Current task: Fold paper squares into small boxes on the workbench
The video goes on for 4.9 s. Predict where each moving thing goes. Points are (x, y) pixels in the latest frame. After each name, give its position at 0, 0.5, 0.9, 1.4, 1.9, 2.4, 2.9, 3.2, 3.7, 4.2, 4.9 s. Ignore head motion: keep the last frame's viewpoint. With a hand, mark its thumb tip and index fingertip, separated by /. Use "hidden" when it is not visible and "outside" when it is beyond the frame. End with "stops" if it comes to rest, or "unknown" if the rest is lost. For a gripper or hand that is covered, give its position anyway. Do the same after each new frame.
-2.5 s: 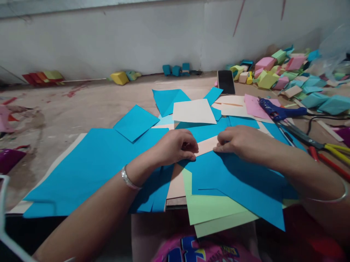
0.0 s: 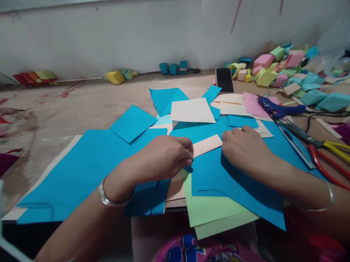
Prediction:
peach folded paper: (206, 146) (205, 146) (206, 147) (203, 148) (198, 151) (199, 154) (205, 155) (207, 156) (207, 156) (207, 155) (208, 150)
left hand: (192, 161)/(189, 167) (192, 163)/(190, 167) (190, 164)/(187, 169) (198, 154)/(199, 139) (192, 149)/(197, 135) (192, 151)/(196, 152) (192, 151)/(195, 153) (197, 155)/(202, 160) (200, 159)/(201, 163) (201, 160)/(196, 164) (196, 157)/(194, 166)
right hand: (232, 142)/(230, 149) (225, 156)/(222, 161) (236, 144)/(232, 150) (216, 141)/(216, 145) (215, 140)/(214, 147) (214, 147)/(211, 152) (226, 142)/(227, 151) (227, 158)/(227, 164) (228, 160)/(225, 166) (226, 162)/(224, 167) (224, 162)/(229, 167)

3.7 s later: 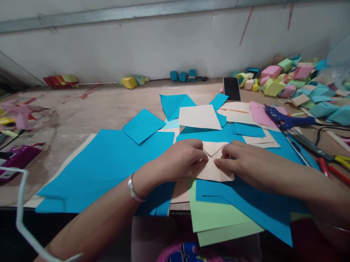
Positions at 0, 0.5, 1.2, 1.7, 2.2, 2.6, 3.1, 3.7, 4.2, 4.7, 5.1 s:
peach folded paper: (212, 162) (213, 161) (213, 156) (213, 153) (212, 151) (210, 149) (207, 149) (206, 150) (205, 151) (209, 155) (210, 155)
left hand: (205, 164)/(206, 168) (206, 165)/(201, 169) (201, 162)/(199, 171) (205, 156)/(199, 163) (202, 155)/(195, 159) (200, 153)/(193, 156) (197, 154)/(191, 150) (197, 155)/(192, 145) (200, 157)/(205, 136) (200, 158)/(200, 158) (200, 159)/(201, 161)
right hand: (233, 168)/(230, 173) (231, 169)/(229, 174) (229, 169)/(234, 174) (226, 156)/(235, 163) (224, 151)/(237, 159) (222, 149)/(233, 156) (219, 148)/(230, 153) (218, 149)/(211, 130) (218, 150)/(210, 132) (221, 148)/(220, 154) (224, 158)/(222, 158)

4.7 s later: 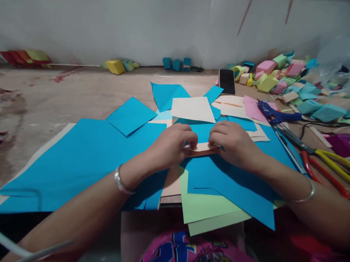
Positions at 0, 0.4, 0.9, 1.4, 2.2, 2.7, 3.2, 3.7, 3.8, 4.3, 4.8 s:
peach folded paper: (202, 148) (203, 148) (202, 124) (185, 125) (200, 146) (205, 149) (207, 150) (208, 149) (208, 149) (208, 149) (211, 151)
left hand: (193, 151)/(193, 151) (193, 153)/(193, 154) (200, 134)/(190, 113) (196, 140)/(198, 125) (200, 149)/(202, 150) (209, 154)/(205, 154) (214, 157)/(207, 158) (210, 157)/(209, 157) (211, 157)/(210, 157) (208, 155)/(213, 148) (211, 158)/(212, 149)
right hand: (214, 141)/(213, 148) (217, 151)/(214, 151) (221, 134)/(215, 136) (199, 153)/(193, 141) (218, 148)/(212, 149) (221, 151)/(215, 152) (227, 154)/(220, 156) (223, 153)/(221, 155) (222, 153)/(221, 156) (217, 157)/(216, 141) (222, 156)/(217, 148)

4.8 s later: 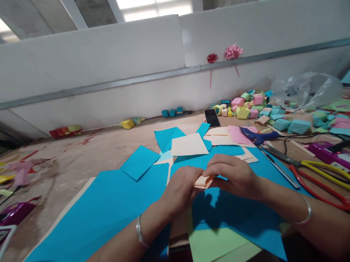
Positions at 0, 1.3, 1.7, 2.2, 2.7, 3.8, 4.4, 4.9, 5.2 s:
peach folded paper: (203, 181) (202, 178) (202, 178) (201, 180) (202, 180) (207, 180) (193, 152) (195, 166) (204, 175)
left hand: (205, 187)/(207, 179) (205, 190)/(208, 195) (204, 185)/(208, 181) (203, 184)/(201, 183) (202, 183)/(200, 184) (208, 188)/(206, 180) (194, 166)/(188, 152) (199, 170)/(201, 170) (200, 177)/(205, 177)
right hand: (209, 184)/(205, 178) (210, 184)/(208, 182) (207, 180)/(208, 178) (206, 184)/(206, 183) (207, 183)/(208, 185) (216, 172)/(213, 178) (209, 165)/(210, 168) (211, 167)/(205, 165) (208, 177)/(203, 169)

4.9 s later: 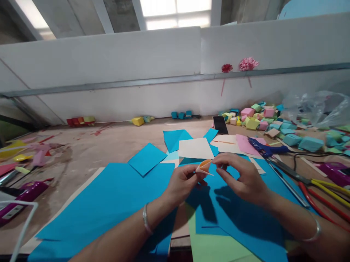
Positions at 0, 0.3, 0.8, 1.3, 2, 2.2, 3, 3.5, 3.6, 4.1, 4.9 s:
peach folded paper: (203, 168) (212, 178) (216, 186) (210, 179) (207, 185) (207, 183) (207, 184) (206, 168) (207, 168) (205, 169) (206, 177)
left hand: (207, 173)/(209, 174) (207, 180)/(211, 181) (212, 192)/(211, 202) (209, 187)/(206, 196) (218, 190)/(213, 202) (218, 187)/(215, 194) (218, 191)/(215, 191) (204, 177)/(207, 173) (203, 177)/(208, 173) (209, 175)/(202, 162) (209, 177)/(209, 180)
right hand: (219, 172)/(214, 169) (217, 181)/(212, 172) (218, 182)/(218, 187) (218, 176)/(214, 178) (215, 178)/(210, 170) (214, 177)/(216, 175) (219, 172)/(213, 165) (221, 169)/(215, 165) (222, 170)/(216, 169) (220, 165)/(217, 166) (212, 177)/(211, 179)

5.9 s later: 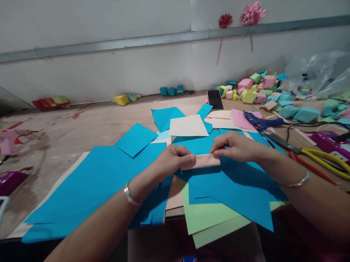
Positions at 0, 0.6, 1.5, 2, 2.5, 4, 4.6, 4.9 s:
peach folded paper: (201, 162) (203, 162) (197, 163) (203, 162) (203, 162) (199, 165) (198, 160) (198, 144)
left hand: (199, 157)/(189, 168) (197, 162)/(200, 165) (185, 169)/(191, 173) unknown
right hand: (215, 155)/(215, 161) (213, 155)/(212, 159) (204, 161)/(204, 165) (216, 170)/(215, 168) (230, 171)/(219, 166) (234, 176)/(215, 172) (207, 137)/(201, 140) (205, 132)/(203, 141)

